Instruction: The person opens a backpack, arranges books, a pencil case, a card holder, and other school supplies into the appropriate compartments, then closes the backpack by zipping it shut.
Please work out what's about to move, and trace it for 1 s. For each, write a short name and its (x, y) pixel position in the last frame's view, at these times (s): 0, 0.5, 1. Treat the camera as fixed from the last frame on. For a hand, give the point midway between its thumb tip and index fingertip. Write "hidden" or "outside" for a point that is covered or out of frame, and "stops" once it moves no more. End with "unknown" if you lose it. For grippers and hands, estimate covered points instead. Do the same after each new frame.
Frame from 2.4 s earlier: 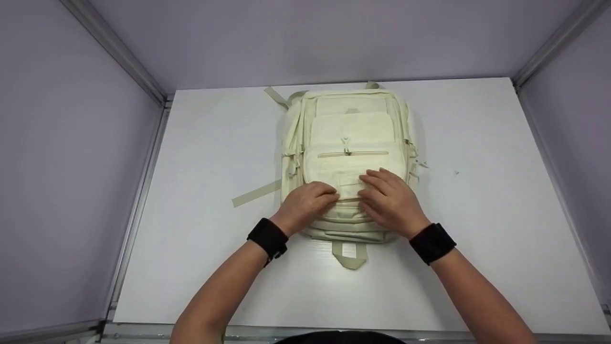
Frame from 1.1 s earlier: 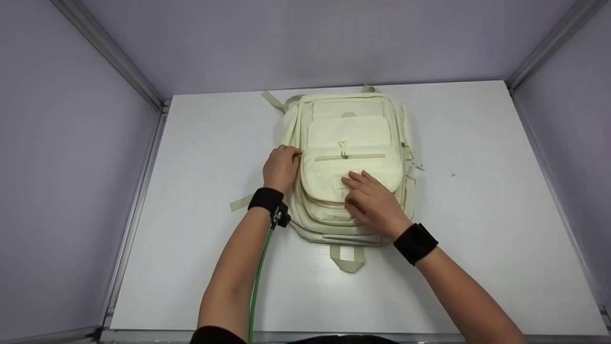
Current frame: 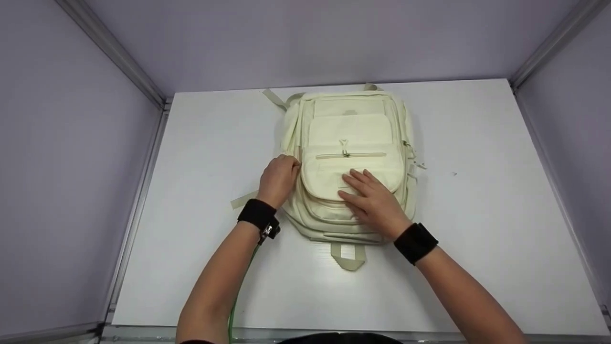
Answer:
left hand: (300, 166) (301, 186) (302, 186)

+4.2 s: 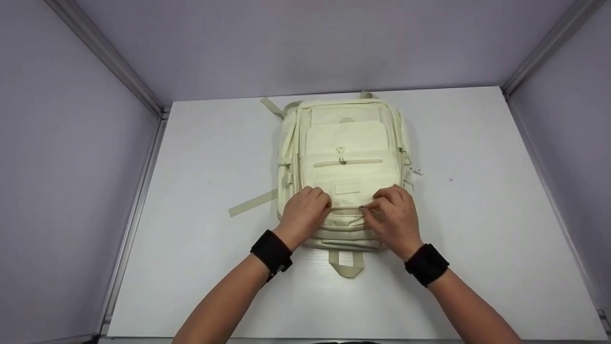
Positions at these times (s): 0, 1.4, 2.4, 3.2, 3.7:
left hand: (330, 204) (356, 202) (378, 198) stops
right hand: (367, 206) (388, 204) (393, 201) (403, 167) (399, 155)

